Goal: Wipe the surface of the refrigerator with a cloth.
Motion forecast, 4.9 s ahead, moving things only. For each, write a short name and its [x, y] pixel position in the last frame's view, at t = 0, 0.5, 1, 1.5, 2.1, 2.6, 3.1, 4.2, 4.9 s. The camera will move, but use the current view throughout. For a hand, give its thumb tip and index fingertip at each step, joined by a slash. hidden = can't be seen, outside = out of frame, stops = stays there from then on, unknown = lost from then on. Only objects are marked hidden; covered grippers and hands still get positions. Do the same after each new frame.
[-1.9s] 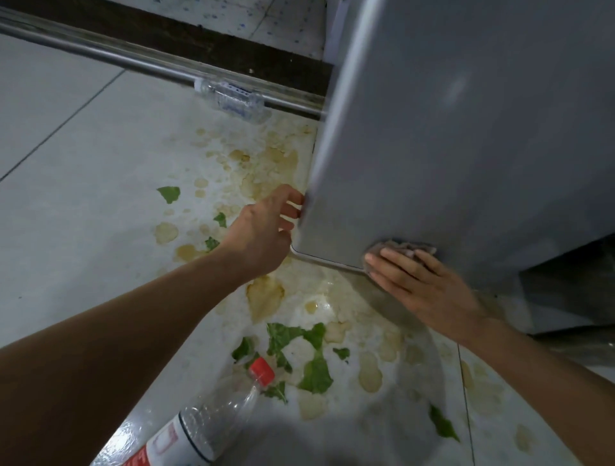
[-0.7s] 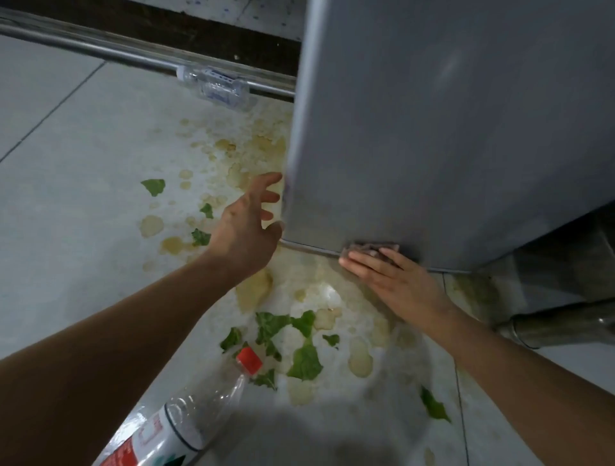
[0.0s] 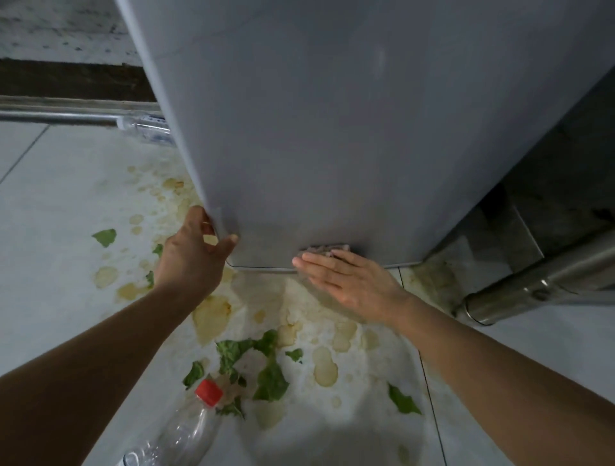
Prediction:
brown cleaning cloth: [324, 252] [322, 256] [428, 252] [428, 238] [420, 256] [348, 268] [337, 267] [436, 250] [593, 86]
left hand: [234, 228]/[218, 220] [238, 277]/[265, 246] [269, 217]/[317, 200] [364, 213]/[391, 196] [356, 211]/[390, 196] [313, 237]/[336, 220] [297, 236]/[330, 222] [412, 192]/[424, 185] outside
right hand: [340, 278]/[304, 264] [324, 279]/[321, 266] [431, 262]/[447, 245] [429, 238]/[446, 226] [416, 258]/[433, 247] [357, 260]/[356, 262] [344, 275]/[353, 262] [438, 257]/[454, 226] [585, 89]/outside

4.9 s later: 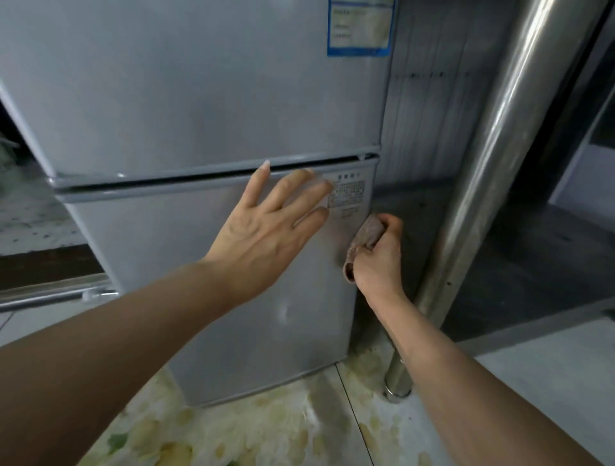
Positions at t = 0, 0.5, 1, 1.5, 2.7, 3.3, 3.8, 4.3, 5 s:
brown cleaning cloth: [362, 243] [378, 154] [395, 14] outside outside hidden hidden hidden outside
left hand: [287, 222]/[309, 207] [263, 201]/[301, 176] outside outside outside unknown
right hand: [360, 245]/[370, 216] [374, 155]/[389, 127] [397, 11]/outside outside outside unknown

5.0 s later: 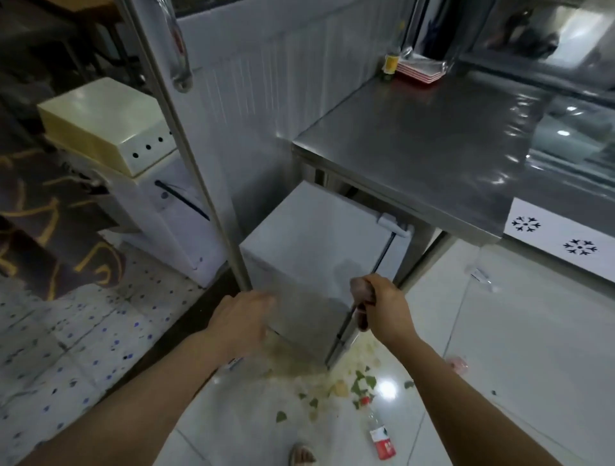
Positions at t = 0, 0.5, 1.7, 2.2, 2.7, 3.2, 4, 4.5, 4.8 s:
brown cleaning cloth: [362, 295] [345, 304] [294, 265] [346, 310] [265, 255] [280, 272] [255, 269] [279, 283] [298, 282]
left hand: [265, 318]/[274, 307] [267, 292]/[286, 270] [250, 265]/[256, 245] [252, 255]/[255, 245] [243, 257]/[235, 240] [240, 265]/[233, 247] [225, 273]/[223, 258] [244, 279]/[249, 264] [256, 287]/[263, 273]
right hand: [375, 300]/[360, 295] [338, 326]/[348, 290] [280, 274]/[286, 258] [340, 310]/[346, 299] [247, 261]/[254, 245] [269, 273]/[274, 259] [257, 291]/[253, 279] [280, 304]/[272, 288] [296, 294]/[289, 278]

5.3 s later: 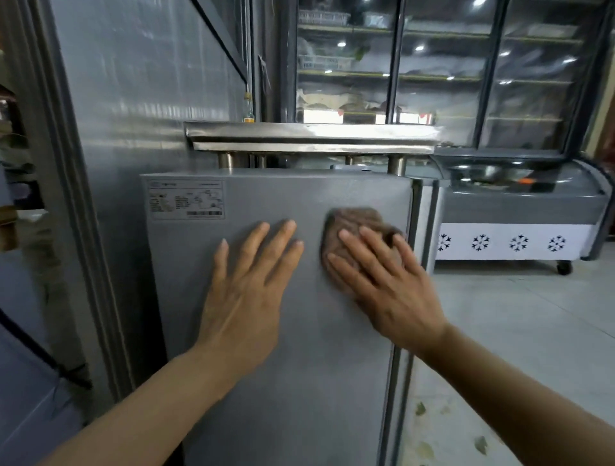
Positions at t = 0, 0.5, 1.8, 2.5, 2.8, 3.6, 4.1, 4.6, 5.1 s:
brown cleaning cloth: [356, 235] [403, 253] [338, 355] [277, 323] [247, 314] [205, 361] [191, 381] [241, 309] [282, 362]
left hand: [259, 312]/[289, 244] [284, 314]/[306, 244] [219, 384]/[241, 329] [176, 401]/[196, 340] [174, 410]/[196, 345] [140, 430]/[128, 371] [129, 465]/[122, 404] [192, 438]/[165, 377] [215, 441]/[174, 383]
right hand: [361, 284]/[334, 246] [399, 292]/[393, 245] [357, 401]/[317, 370] [289, 363]/[254, 336] [249, 364]/[223, 334] [226, 408]/[198, 388] [191, 429]/[192, 416] [247, 342]/[219, 321] [294, 397]/[266, 378]

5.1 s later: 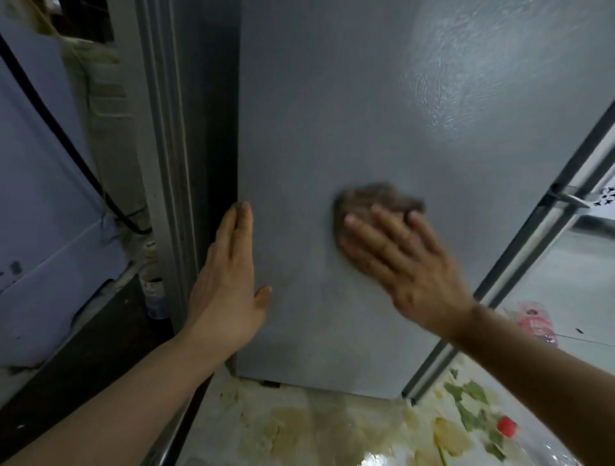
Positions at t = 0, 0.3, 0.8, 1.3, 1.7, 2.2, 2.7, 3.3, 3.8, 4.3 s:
brown cleaning cloth: [373, 209] [388, 232] [482, 203] [525, 209] [457, 303] [468, 270] [385, 314] [316, 316] [275, 326] [256, 294]
left hand: [276, 280]/[242, 197] [275, 279]/[241, 201] [268, 281]/[244, 201] [271, 288]/[246, 208] [262, 299]/[245, 224] [271, 318]/[241, 249] [270, 321]/[234, 253] [267, 328]/[231, 253] [254, 342]/[236, 271] [223, 344]/[205, 284]
right hand: [381, 252]/[347, 225] [390, 283]/[361, 250] [447, 256]/[443, 210] [514, 255]/[510, 206] [457, 348]/[432, 313] [451, 308]/[444, 273] [411, 347]/[370, 329] [335, 345]/[305, 328] [297, 364]/[270, 346] [265, 328]/[248, 313]

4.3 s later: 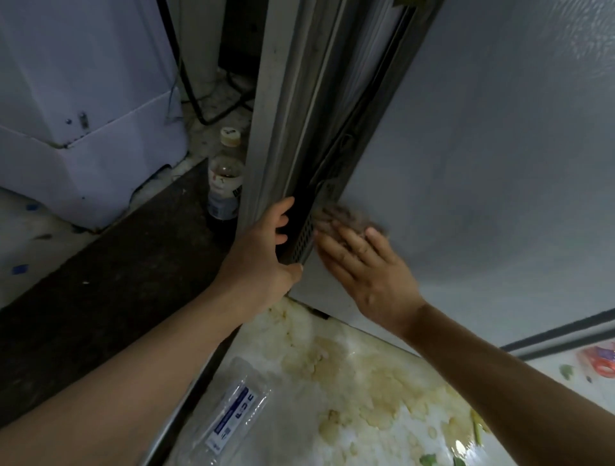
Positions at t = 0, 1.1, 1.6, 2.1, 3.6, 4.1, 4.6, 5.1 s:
brown cleaning cloth: [343, 221] [381, 225] [378, 281] [396, 324] [444, 362] [390, 330] [443, 351] [338, 308]
left hand: [303, 265]/[294, 194] [308, 276]/[305, 218] [326, 292]/[316, 218] [343, 302]/[330, 229] [357, 327]/[411, 279] [297, 327]/[336, 276] [285, 326]/[319, 275] [264, 321]/[294, 267]
right hand: [347, 261]/[327, 239] [385, 260]/[359, 233] [404, 313]/[375, 294] [435, 359]/[388, 338] [468, 400]/[436, 373] [406, 358]/[378, 341] [494, 403]/[453, 372] [356, 331]/[329, 315]

